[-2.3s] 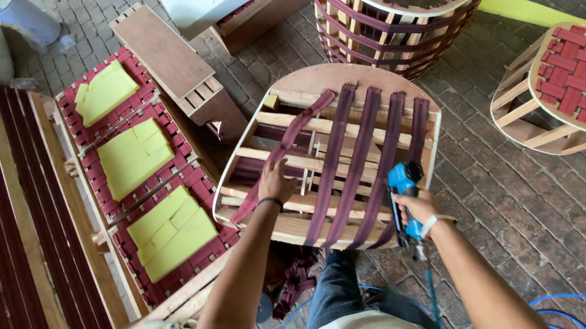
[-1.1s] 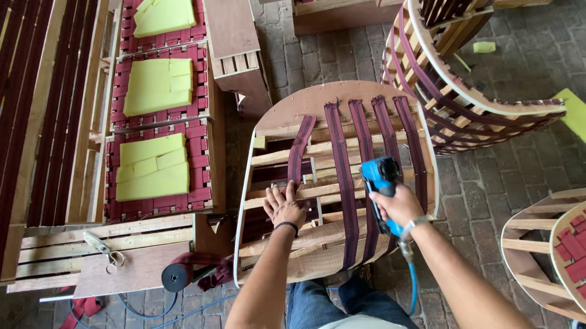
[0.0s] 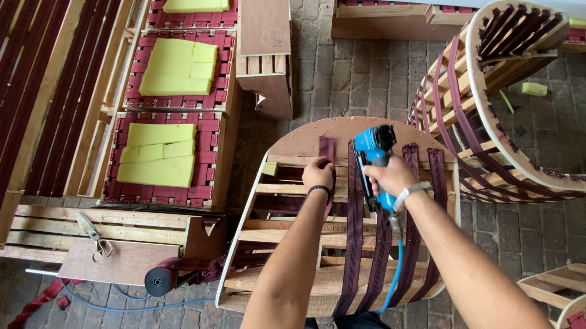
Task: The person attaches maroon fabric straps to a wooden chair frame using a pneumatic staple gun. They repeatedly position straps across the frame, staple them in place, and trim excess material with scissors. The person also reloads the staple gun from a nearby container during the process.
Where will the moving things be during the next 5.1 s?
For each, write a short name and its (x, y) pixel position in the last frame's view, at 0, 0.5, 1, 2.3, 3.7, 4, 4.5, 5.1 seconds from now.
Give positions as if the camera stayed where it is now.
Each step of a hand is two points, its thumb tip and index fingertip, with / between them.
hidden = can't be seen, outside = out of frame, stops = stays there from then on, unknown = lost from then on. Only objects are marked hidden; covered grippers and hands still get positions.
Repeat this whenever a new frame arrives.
blue pneumatic staple gun: (375, 164) (356, 152) (348, 150) (360, 183) (372, 231) (330, 317) (321, 312) (315, 311)
long maroon webbing strap: (327, 169) (334, 168) (334, 165) (335, 187) (335, 196) (327, 191) (334, 196) (333, 201)
blue air hose: (396, 274) (381, 264) (381, 260) (389, 293) (350, 328) outside stops
left hand: (332, 164)/(327, 159) (339, 167)/(332, 161) (338, 167)/(332, 161) (336, 184)/(326, 179) (317, 270)/(317, 277) (309, 271)/(310, 277) (316, 272)/(314, 279) (314, 276)/(316, 277)
right hand: (365, 171)/(371, 177) (347, 158)/(352, 162) (341, 156)/(346, 163) (349, 186)/(353, 189) (353, 240)/(361, 233) outside/(327, 327) (311, 324)/(317, 323) (307, 323)/(314, 318)

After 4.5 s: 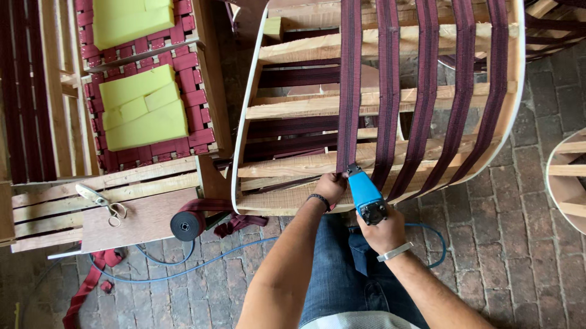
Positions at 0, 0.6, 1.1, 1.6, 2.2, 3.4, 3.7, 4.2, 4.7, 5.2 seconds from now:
blue pneumatic staple gun: (366, 196) (360, 197) (382, 142) (363, 119) (368, 54) (407, 96) (403, 95) (396, 79) (410, 65) (410, 100)
curved slatted wooden chair frame: (377, 91) (377, 91) (377, 91) (365, 79) (354, 85) (366, 87) (366, 97) (363, 93) (344, 73) (342, 71)
blue air hose: (197, 268) (197, 268) (401, 235) (389, 208) (370, 158) (448, 195) (454, 200) (451, 190) (409, 157) (396, 191)
left hand: (347, 174)/(347, 182) (347, 177)/(349, 179) (334, 170)/(327, 178) (306, 103)/(304, 94) (305, 105)/(302, 99) (330, 139)/(301, 116) (328, 173)/(321, 155) (327, 150)/(325, 144) (300, 126)/(295, 115) (297, 118)/(298, 106)
right hand: (359, 210)/(364, 208) (355, 210)/(360, 204) (369, 150)/(375, 160) (354, 131)/(355, 126) (356, 60)/(356, 63) (398, 108)/(403, 113) (397, 109)/(404, 113) (394, 97)/(400, 102) (392, 76)/(397, 80) (396, 104)/(401, 108)

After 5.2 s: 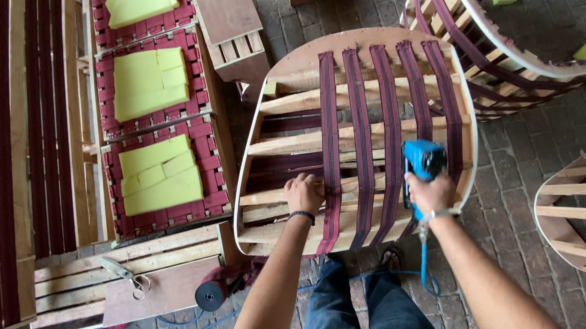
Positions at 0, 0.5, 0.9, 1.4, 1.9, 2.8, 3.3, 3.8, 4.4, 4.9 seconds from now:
blue pneumatic staple gun: (422, 172) (441, 168) (458, 194) (451, 201) (436, 145) (434, 154) (409, 180) (404, 164) (390, 176) (352, 194)
curved slatted wooden chair frame: (355, 144) (368, 135) (363, 152) (363, 160) (352, 136) (350, 174) (343, 169) (331, 162) stops
long maroon webbing strap: (331, 151) (331, 151) (331, 151) (331, 151) (340, 126) (329, 142) (310, 135) (321, 144) (339, 192) (321, 201)
blue air hose: (424, 270) (457, 273) (487, 293) (472, 277) (465, 247) (472, 223) (463, 227) (453, 230) (448, 244) outside
left hand: (316, 187)/(317, 176) (341, 238)/(337, 221) (357, 245)/(352, 237) (356, 213)/(351, 204) (363, 198)/(341, 175) (336, 159)/(332, 160) (314, 149)/(311, 148) (336, 161)/(349, 164) (389, 283)/(397, 295) (367, 301)/(373, 310)
right hand: (409, 175)/(414, 179) (428, 175)/(433, 177) (443, 205)/(449, 213) (439, 214)/(449, 228) (423, 152)/(427, 157) (425, 167)/(432, 176) (408, 189)/(416, 192) (402, 172)/(406, 179) (384, 189)/(388, 188) (353, 206)/(359, 199)

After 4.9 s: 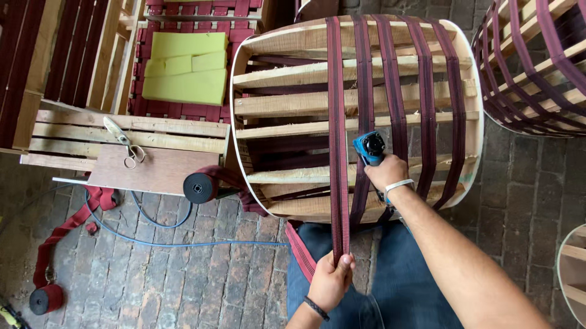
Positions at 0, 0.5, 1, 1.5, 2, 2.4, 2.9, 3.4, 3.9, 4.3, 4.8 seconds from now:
blue pneumatic staple gun: (371, 153) (362, 137) (362, 149) (364, 150) (352, 216) (346, 219) (351, 219) (344, 216) (351, 214) (357, 211) (359, 207)
long maroon webbing strap: (338, 146) (331, 144) (331, 157) (334, 136) (337, 113) (345, 104) (349, 103) (356, 93) (360, 88) (351, 99) (353, 119)
blue air hose: (197, 244) (407, 250) (391, 272) (372, 262) (218, 265) (396, 271) (397, 267) (397, 262) (398, 261) (395, 276) (242, 265)
left hand: (350, 251)/(352, 263) (337, 246)/(343, 258) (334, 253)/(338, 264) (336, 217)/(338, 225) (343, 185)/(343, 192) (347, 181)/(352, 184) (348, 181)/(349, 180) (351, 177)/(354, 173) (352, 174)/(354, 173) (349, 184)/(349, 184) (342, 238)/(340, 230)
right hand: (368, 164)/(376, 161) (362, 151)/(370, 150) (360, 161)/(367, 160) (357, 158)/(361, 162) (346, 225)/(351, 223) (344, 230)/(351, 217) (343, 228)/(350, 223) (339, 226)/(346, 220) (344, 223)/(351, 221) (345, 224)/(352, 221) (345, 219)/(352, 219)

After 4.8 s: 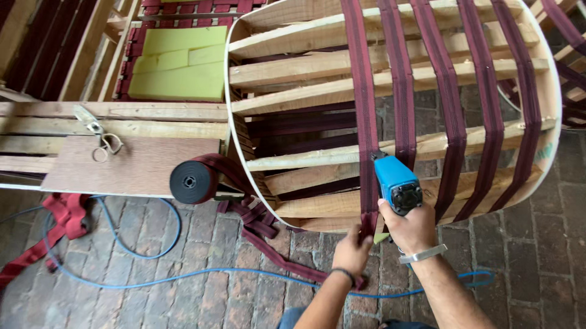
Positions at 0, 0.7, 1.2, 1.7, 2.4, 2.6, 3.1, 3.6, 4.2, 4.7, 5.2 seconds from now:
blue pneumatic staple gun: (396, 184) (398, 194) (393, 145) (386, 164) (378, 148) (386, 115) (374, 70) (362, 28) (349, 15) (421, 68) (445, 115)
curved slatted wooden chair frame: (392, 110) (391, 107) (383, 113) (390, 116) (386, 116) (380, 129) (379, 120) (380, 125) (384, 125) (390, 121) (358, 117)
long maroon webbing strap: (364, 110) (360, 122) stops
blue air hose: (247, 271) (247, 271) (355, 224) (461, 232) (455, 243) (450, 234) (436, 211) (432, 180) (441, 163) (477, 235) (452, 264)
left hand: (368, 239)/(363, 231) (310, 165)/(310, 158) (319, 104)/(315, 121) (313, 113)/(311, 126) (318, 110)/(314, 127) (317, 113)/(314, 128) (315, 116)/(313, 127) (317, 121)/(315, 133) (322, 123)/(319, 137) (320, 118)/(317, 132) (317, 159)/(312, 142)
right hand: (381, 200)/(388, 201) (381, 209)/(388, 214) (376, 158)/(381, 167) (370, 175)/(381, 183) (363, 164)/(375, 170) (368, 129)/(382, 135) (360, 80)/(362, 85) (350, 36)/(352, 41) (341, 24)/(346, 27) (397, 86)/(402, 88) (421, 130)/(433, 143)

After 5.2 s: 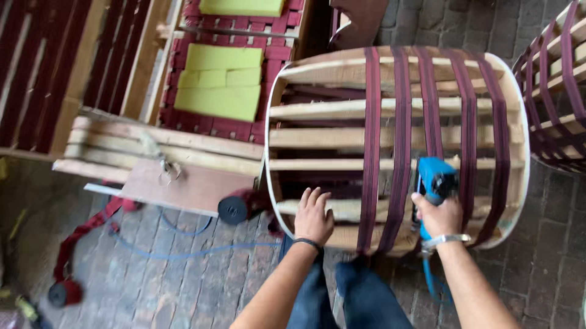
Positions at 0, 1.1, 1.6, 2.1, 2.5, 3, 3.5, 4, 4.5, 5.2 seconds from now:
blue pneumatic staple gun: (435, 190) outside outside outside outside outside (184, 263) (208, 197) (212, 190) (203, 180)
blue air hose: (428, 279) (304, 305) (304, 305) (304, 305) outside (162, 277) (75, 254) (163, 290) (206, 266) (187, 248)
left hand: (329, 211)/(327, 196) (230, 266)/(235, 258) (227, 295)/(234, 287) outside outside outside outside (144, 260)/(147, 247) (182, 224)/(185, 215) (176, 214)/(181, 210)
right hand: (414, 198)/(420, 210) outside outside outside outside outside (168, 265)/(172, 263) (195, 195)/(200, 190) (202, 192)/(206, 186) (199, 194)/(210, 190)

